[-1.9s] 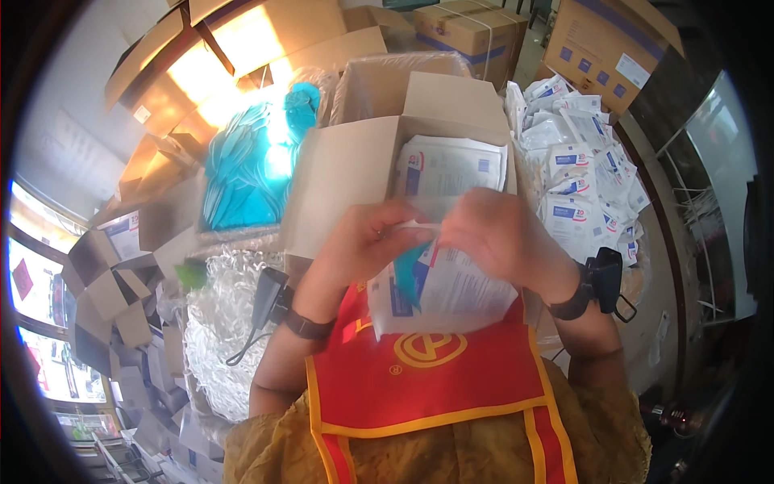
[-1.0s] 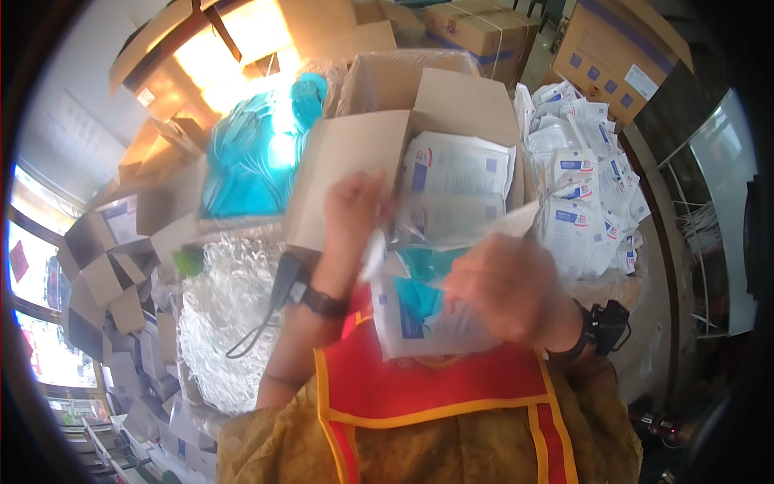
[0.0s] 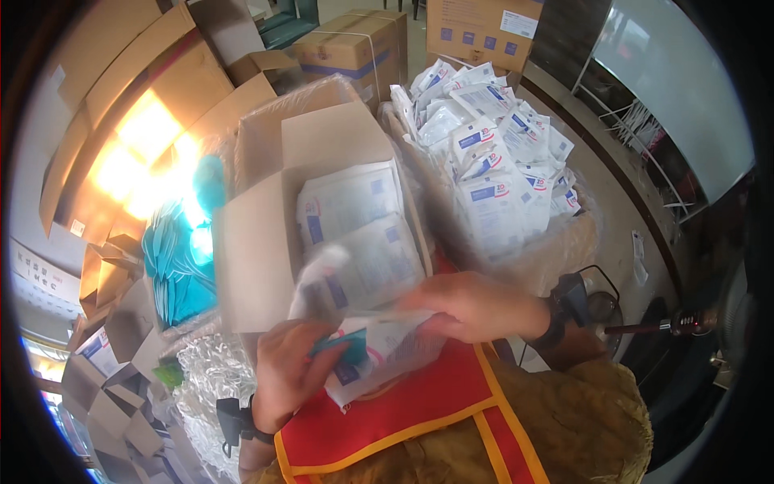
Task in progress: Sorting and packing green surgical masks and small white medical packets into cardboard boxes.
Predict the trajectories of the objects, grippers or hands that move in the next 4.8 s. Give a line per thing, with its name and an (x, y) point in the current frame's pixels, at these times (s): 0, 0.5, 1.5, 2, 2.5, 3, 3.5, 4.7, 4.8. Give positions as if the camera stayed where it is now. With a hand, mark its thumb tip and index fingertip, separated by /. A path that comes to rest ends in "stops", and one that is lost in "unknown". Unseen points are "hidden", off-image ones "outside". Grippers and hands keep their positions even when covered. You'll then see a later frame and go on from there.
white mask packet: (387, 345) (511, 143) (520, 166) (520, 166) hidden hidden hidden hidden hidden
bunch of teal masks: (347, 346) (234, 269) (309, 269) (309, 262) (399, 223) (394, 169) (304, 179) (281, 338) (294, 347)
single teal mask: hidden (321, 191) (447, 197) (536, 98) (478, 168) (405, 158) (323, 161) hidden hidden
left hand: (344, 347)/(333, 329) (208, 294)/(203, 296) (280, 279)/(267, 278) (271, 274)/(264, 266) (398, 199)/(389, 188) (346, 147)/(343, 154) (263, 174)/(252, 178) (229, 302)/(250, 304) (218, 306)/(237, 316)
right hand: (422, 342)/(404, 310) (541, 189)/(537, 179) (453, 216)/(447, 197) (537, 72)/(530, 68) (463, 142)/(457, 126) (483, 228)/(473, 205) (470, 172)/(471, 156) (335, 361)/(330, 346) (352, 364)/(346, 344)

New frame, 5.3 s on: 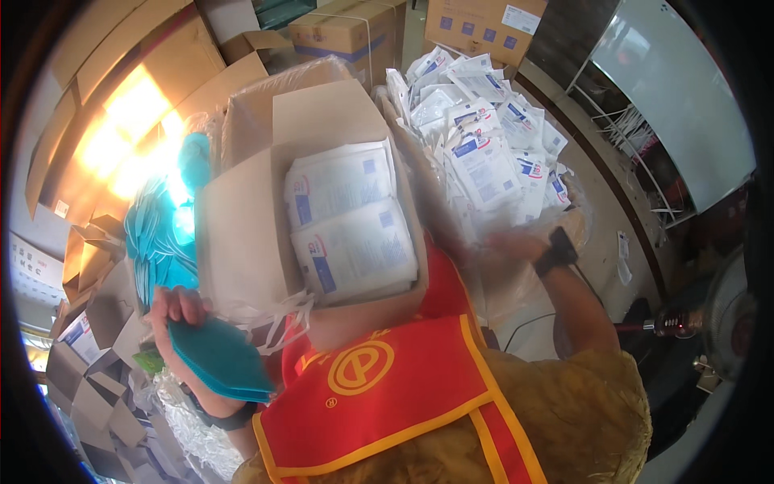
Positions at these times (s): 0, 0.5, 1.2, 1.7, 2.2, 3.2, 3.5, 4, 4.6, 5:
bunch of teal masks: (221, 357) (216, 351) (258, 349) (316, 317) (330, 318) (322, 326) (290, 302) (299, 365) (308, 372) (287, 367)
white mask packet: (356, 250) (356, 250) (347, 266) (354, 265) (365, 274) (363, 285) (358, 280) (359, 300) (371, 303) (371, 309)
left hand: (160, 279)/(174, 308) (152, 284)/(169, 301) (232, 285)/(234, 286) (305, 243)/(307, 246) (312, 246)/(317, 251) (315, 250)/(319, 253) (276, 223)/(284, 235) (296, 291)/(301, 263) (348, 311)/(347, 273) (325, 313)/(333, 290)
right hand: (490, 245)/(494, 245) (487, 239)/(489, 239) (344, 248)/(340, 234) (349, 237)/(347, 233) (332, 261)/(335, 247) (339, 270)/(345, 265) (377, 339)/(377, 339) (360, 254)/(364, 246) (357, 262)/(359, 257) (345, 282)/(358, 274)

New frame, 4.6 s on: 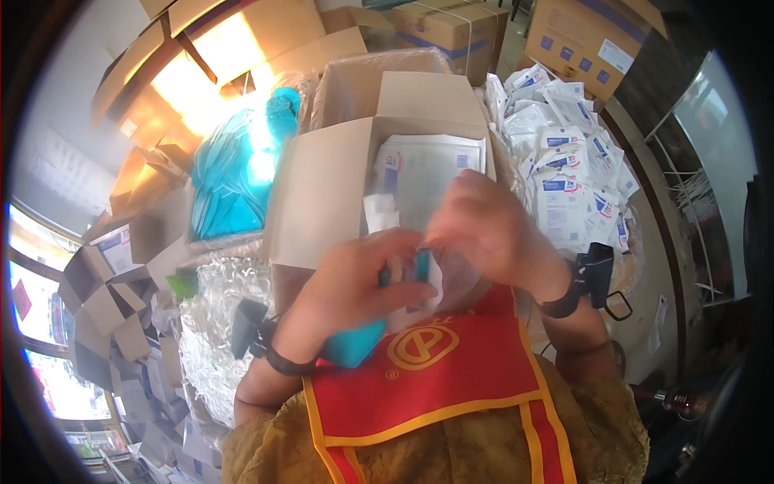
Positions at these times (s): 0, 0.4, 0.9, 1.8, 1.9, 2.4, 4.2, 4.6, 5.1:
bunch of teal masks: (356, 336) (337, 325) (346, 320) (354, 288) (339, 246) (375, 208) (301, 264) (310, 279) (387, 275)
white mask packet: (441, 281) (452, 283) (452, 273) (467, 271) (523, 222) (597, 186) (597, 195) stops
white mask packet: hidden hidden hidden (437, 234) (437, 234) (437, 234) (437, 234) (422, 241) (436, 242)
left hand: (412, 286)/(421, 249) (390, 282)/(402, 262) (396, 278)/(420, 247) (361, 255)/(358, 230) (324, 230)/(317, 206) (358, 208)/(343, 194) (254, 173)/(259, 211) (294, 203)/(298, 206) (395, 201)/(396, 211)
right hand: (437, 239)/(442, 235) (426, 253)/(440, 249) (438, 230)/(448, 225) (510, 260)/(514, 247) (560, 234)/(560, 231) (612, 213)/(617, 205) (379, 278)/(358, 226) (421, 223)/(420, 210) (410, 215)/(417, 211)

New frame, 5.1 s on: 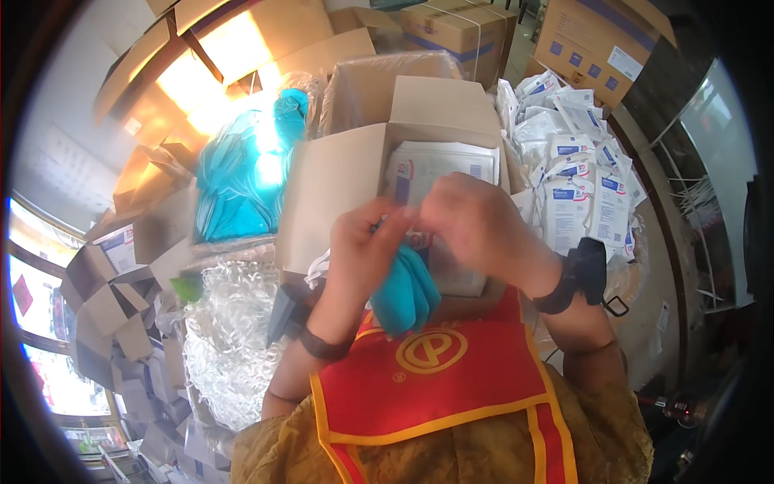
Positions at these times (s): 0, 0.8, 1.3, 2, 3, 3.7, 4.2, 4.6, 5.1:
bunch of teal masks: (403, 288) (382, 310) (370, 334) (291, 290) (393, 292) (357, 310) (289, 303) (331, 275) (395, 293)
white mask packet: (453, 257) (458, 263) (463, 272) (493, 237) (478, 313) (483, 343) (496, 232) (469, 215) (487, 303)
white mask packet: (444, 169) (444, 169) (444, 169) (432, 183) (435, 241) (438, 239) (436, 219) (436, 213) (457, 281)
white mask packet: hidden hidden hidden hidden (448, 175) (448, 175) (428, 168) (418, 175) (449, 249)
left hand: (412, 213)/(412, 222) (397, 256)/(415, 218) (414, 278)/(428, 258) (270, 233)/(259, 220) (406, 217)/(404, 225) (394, 242)/(394, 210) (258, 254)/(253, 235) (292, 191)/(301, 226) (409, 228)/(405, 230)
right hand: (428, 229)/(436, 225) (462, 228)/(466, 226) (463, 241)/(466, 237) (449, 185)/(459, 174) (437, 233)/(442, 231) (481, 262)/(485, 262) (462, 165)/(467, 159) (440, 171)/(443, 166) (452, 229)/(460, 220)

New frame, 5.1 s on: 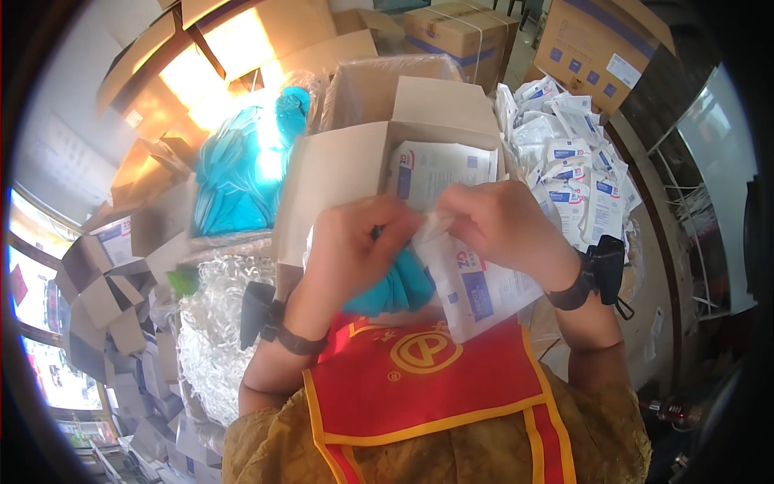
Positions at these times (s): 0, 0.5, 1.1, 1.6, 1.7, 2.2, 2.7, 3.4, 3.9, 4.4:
bunch of teal masks: (393, 284) (333, 251) (390, 321) (375, 254) (376, 254) (396, 248) (406, 238) (427, 239) (420, 289) (417, 189)
white mask packet: (486, 288) (437, 377) (476, 330) (637, 196) (624, 195) (577, 223) stops
white mask packet: (453, 276) (450, 291) (445, 308) (591, 169) (584, 166) hidden hidden hidden hidden hidden
white mask packet: (447, 242) (437, 289) (441, 286) (617, 193) (612, 190) hidden hidden hidden hidden hidden
left hand: (408, 221)/(404, 223) (334, 179)/(333, 192) (407, 273)/(421, 255) (350, 226)/(356, 218) (351, 226)/(357, 218) (389, 204)/(393, 203) (394, 178)/(400, 185) (362, 175)/(379, 172) (403, 255)/(389, 232) (414, 253)/(412, 152)
right hand: (450, 223)/(458, 214) (475, 342)/(481, 337) (481, 274)/(481, 266) (619, 176)/(620, 171) (614, 179)/(620, 172) (542, 248)/(541, 230) (484, 197)/(476, 167) (450, 249)/(436, 158) (438, 308)/(438, 241) (462, 210)/(441, 121)

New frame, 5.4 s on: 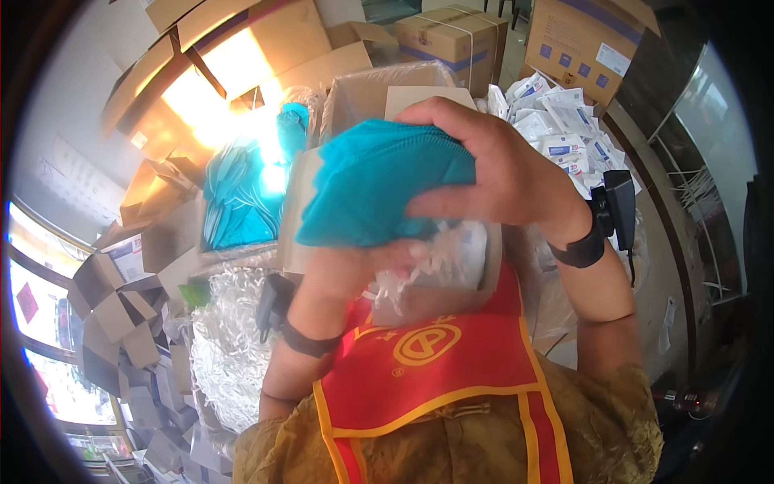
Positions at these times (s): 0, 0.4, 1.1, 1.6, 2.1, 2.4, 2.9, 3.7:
bunch of teal masks: (387, 184) (399, 162) (294, 187) (412, 346) (417, 314) (421, 313) (427, 319) (365, 322)
left hand: (406, 217)/(396, 166) (407, 208)/(398, 175) (258, 237)/(329, 183) (374, 324)/(405, 299) (375, 306)/(393, 288) (376, 307)/(391, 291) (379, 310)/(396, 292) (337, 308)/(336, 282)
right hand: (416, 203)/(400, 130) (421, 245)/(398, 156) (422, 269)/(424, 265) (423, 261)/(429, 245) (439, 272)/(431, 258) (445, 263)/(439, 252) (452, 270)/(441, 260) (509, 315)/(526, 300)

